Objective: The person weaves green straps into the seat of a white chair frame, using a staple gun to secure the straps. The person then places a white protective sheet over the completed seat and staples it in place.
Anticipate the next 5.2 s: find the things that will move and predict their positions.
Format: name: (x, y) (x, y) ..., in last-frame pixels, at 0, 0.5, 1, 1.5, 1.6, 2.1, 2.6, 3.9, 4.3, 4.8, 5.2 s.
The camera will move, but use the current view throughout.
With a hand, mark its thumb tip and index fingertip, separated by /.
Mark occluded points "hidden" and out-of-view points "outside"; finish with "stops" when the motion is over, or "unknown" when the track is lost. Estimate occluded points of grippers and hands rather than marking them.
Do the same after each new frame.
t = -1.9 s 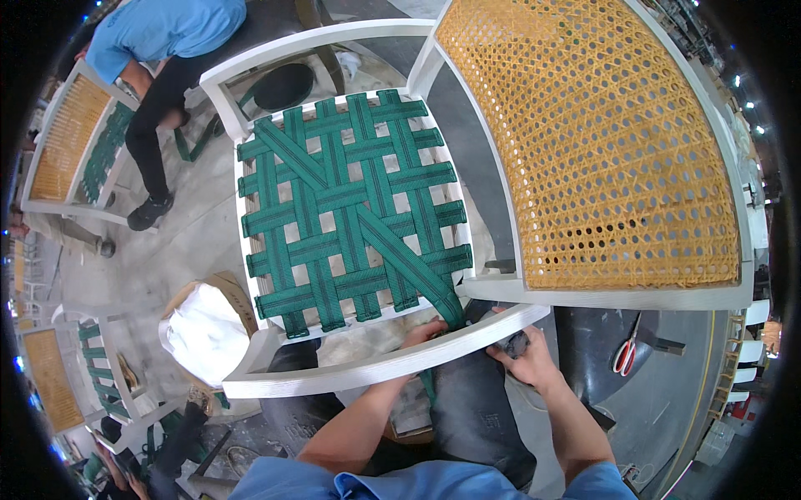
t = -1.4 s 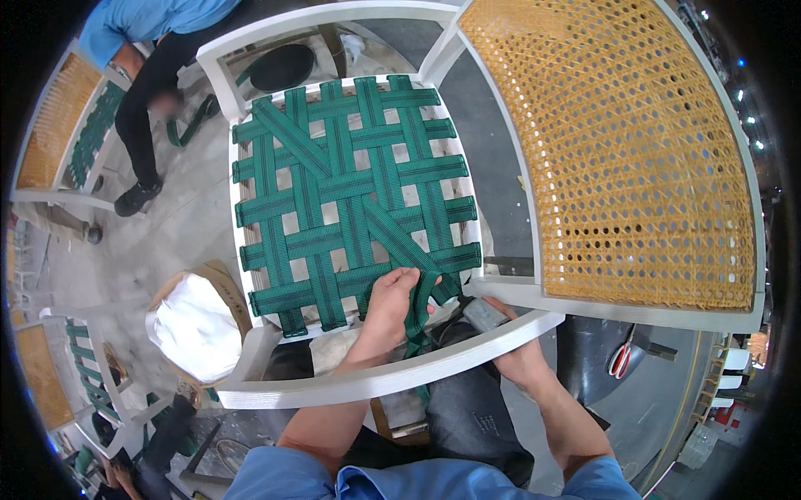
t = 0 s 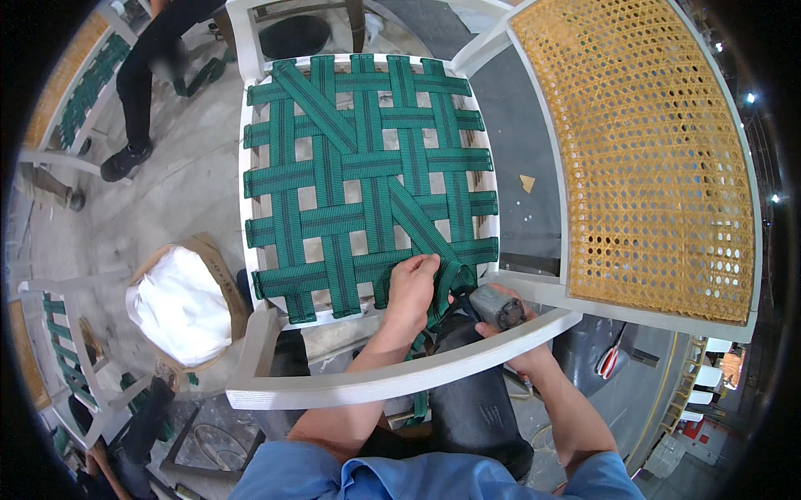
white armchair with cane back: (458, 175) (458, 175) (461, 182) (462, 169) (465, 167) (483, 183) stops
pneumatic staple gun: (497, 307) (483, 321) (578, 418) (645, 377) (638, 375) (648, 370) stops
red and white scissors: (611, 355) (611, 355) (611, 355) (611, 355) (611, 355) (625, 350) (559, 401) (511, 331) (515, 330) (499, 332) (515, 354)
green webbing strap: (441, 294) (440, 296) (432, 302) (435, 332) (443, 330) (456, 331) (436, 361) (447, 360) (449, 357) (443, 359) (444, 351)
left hand: (434, 255)/(446, 261) (436, 255)/(446, 261) (434, 255)/(444, 259) (422, 274)/(433, 282) (420, 258)/(430, 266) (447, 260)/(453, 269) (449, 310)/(446, 259) (459, 299)/(463, 288) (460, 298)/(459, 287) (455, 294)/(459, 284) (452, 278)/(448, 263)
right hand: (478, 331)/(491, 288) (475, 338)/(483, 294) (509, 372)/(524, 337) (611, 311)/(601, 310) (607, 313)/(599, 312) (620, 351)/(634, 338) (536, 396)/(532, 379) (484, 321)/(490, 302) (489, 320)/(492, 298) (470, 320)/(476, 299) (483, 335)/(485, 317)

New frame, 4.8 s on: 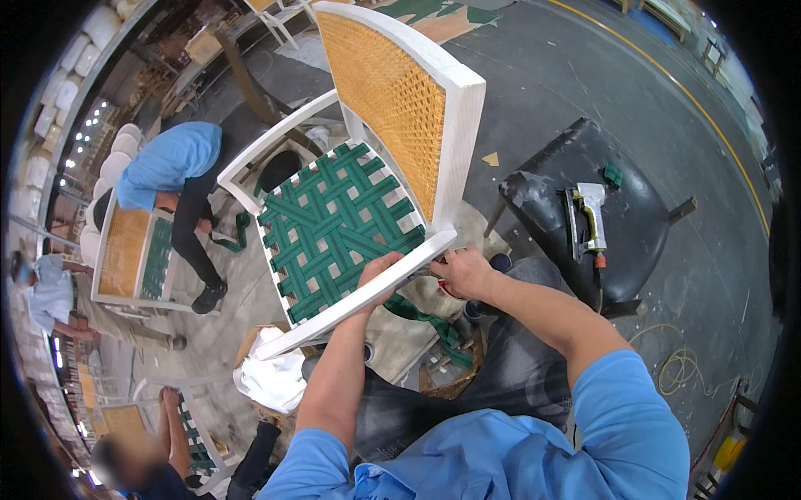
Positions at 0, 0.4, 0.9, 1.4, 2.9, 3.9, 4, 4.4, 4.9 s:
white armchair with cane back: (386, 196) (386, 196) (386, 196) (386, 196) (356, 188) (346, 190) (345, 189) (351, 182) (351, 182)
red and white scissors: (438, 275) (448, 281) (644, 234) hidden hidden (636, 246) stops
green webbing strap: (428, 320) (429, 314) (423, 353) (391, 383) (444, 361) (461, 360) (461, 364) (426, 376) (421, 362)
left hand: (405, 268)/(409, 261) (399, 258)/(394, 251) (403, 343)/(397, 326) (356, 340)/(357, 331) (434, 341)/(438, 323) (462, 314)/(425, 291) (470, 306)/(429, 281) (408, 347)/(358, 321) (422, 371)/(384, 333)
right hand: (446, 285)/(440, 267) (453, 289)/(450, 275) (630, 244)/(643, 226) (574, 129)/(562, 122) (405, 33)/(435, 18) (422, 224)/(437, 171) (424, 213)/(437, 163) (431, 351)/(421, 329) (440, 394)/(437, 381)

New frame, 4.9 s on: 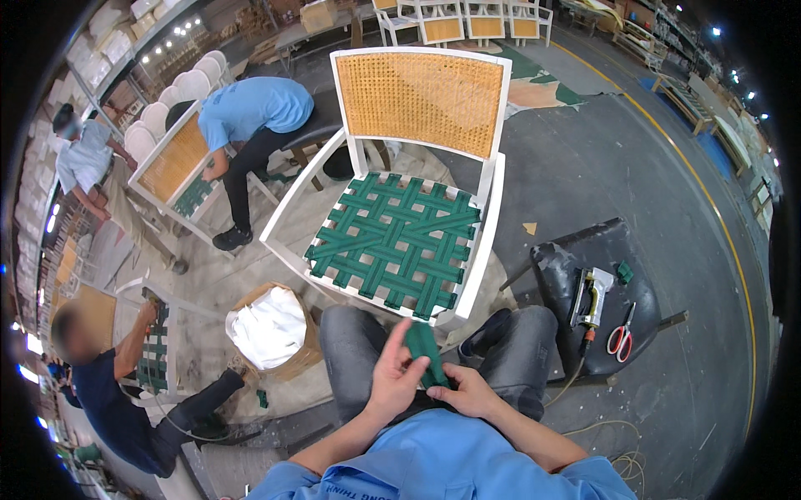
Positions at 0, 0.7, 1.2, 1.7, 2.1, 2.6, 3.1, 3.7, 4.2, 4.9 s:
green webbing strap: (427, 356) (431, 345) (394, 283) (393, 268) (399, 270) (396, 272) (397, 271) (398, 271) (403, 297) (469, 361)
left hand: (427, 361)/(408, 321) (426, 323)/(429, 314) (364, 195)/(362, 195) (367, 178)/(363, 179) (368, 178)/(362, 179) (368, 178)/(361, 179) (368, 180)/(359, 179) (369, 179)/(362, 181) (362, 226)/(360, 228) (442, 317)/(444, 314)
right hand: (430, 390)/(430, 380) (429, 363)/(430, 365) (431, 371)/(437, 372) (428, 374)/(439, 365) (435, 362)/(443, 358) (442, 369)/(442, 364) (443, 371)/(444, 367) (442, 372)/(443, 366) (444, 379)/(451, 367) (503, 330)/(500, 332)

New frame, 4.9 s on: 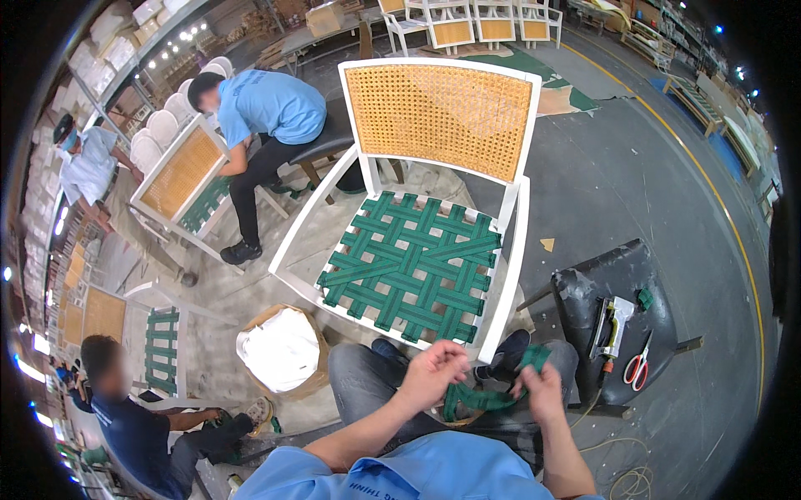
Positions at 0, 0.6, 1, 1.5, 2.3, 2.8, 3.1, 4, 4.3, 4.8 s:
green webbing strap: (488, 397) (464, 329) (421, 294) (424, 285) (426, 291) (419, 284) (421, 281) (415, 276) (415, 273) (421, 280)
left hand: (463, 359)/(465, 355) (460, 311)/(459, 310) (378, 235)/(376, 235) (369, 203)/(364, 205) (369, 202)/(363, 204) (368, 203)/(360, 204) (373, 204)/(366, 206) stops
right hand: (524, 367)/(521, 369) (464, 330)/(466, 327) (465, 348)/(470, 346) (473, 348)/(477, 353) (477, 366)/(485, 370) (478, 371)/(482, 372) (481, 371)/(483, 371) (485, 362)/(485, 367) (483, 360)/(483, 361) (485, 375)/(494, 377)

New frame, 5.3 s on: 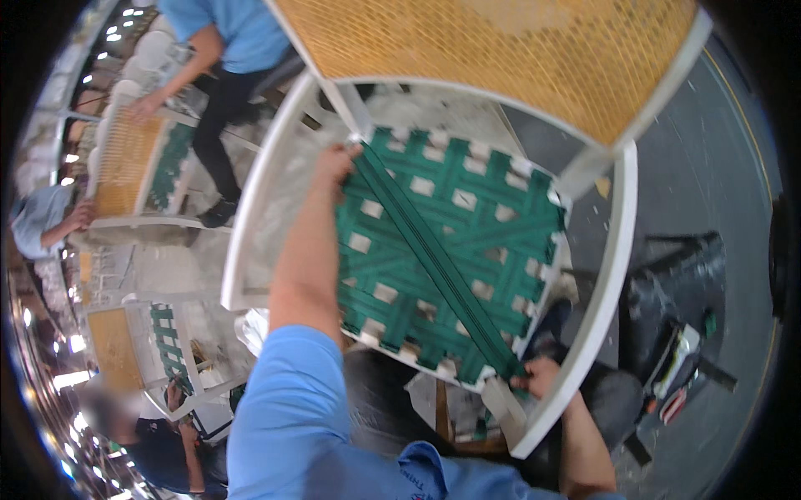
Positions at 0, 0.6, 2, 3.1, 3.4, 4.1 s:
green webbing strap: (441, 265) (444, 278) (429, 280) (477, 301) (472, 295) (482, 298)
left hand: (369, 143)/(358, 146) (363, 140)/(356, 144) (347, 149)/(341, 147) (440, 251)/(437, 242) (436, 254)/(432, 246) (422, 225)/(417, 239)
right hand: (513, 386)/(522, 382) (509, 385)/(520, 385) (507, 375)/(514, 370) (419, 302)/(445, 270) (413, 288)/(435, 263) (439, 231)/(425, 242)

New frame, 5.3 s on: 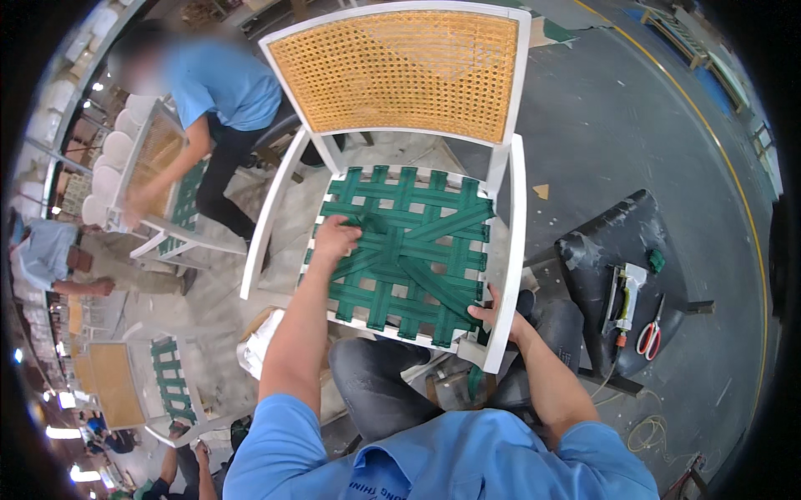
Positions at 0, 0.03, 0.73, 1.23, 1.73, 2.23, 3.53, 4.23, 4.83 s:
green webbing strap: (425, 278) (428, 274) (426, 281) (426, 279) (417, 280) (413, 280) (416, 278) (419, 281) (387, 265)
left hand: (358, 225)/(350, 217) (349, 236)/(340, 227) (364, 245)/(344, 236) (341, 228)/(342, 217) (335, 192)/(332, 194) (333, 189)/(324, 188) (339, 187)/(336, 189) (328, 197)/(324, 199) (335, 207)/(335, 206)
right hand: (472, 306)/(487, 284) (462, 306)/(476, 285) (472, 326)/(485, 299) (480, 332)/(486, 324) (481, 340)/(493, 340) (485, 352)/(496, 350) (495, 355)/(504, 354) (539, 291)/(539, 295) (349, 207)/(348, 198)

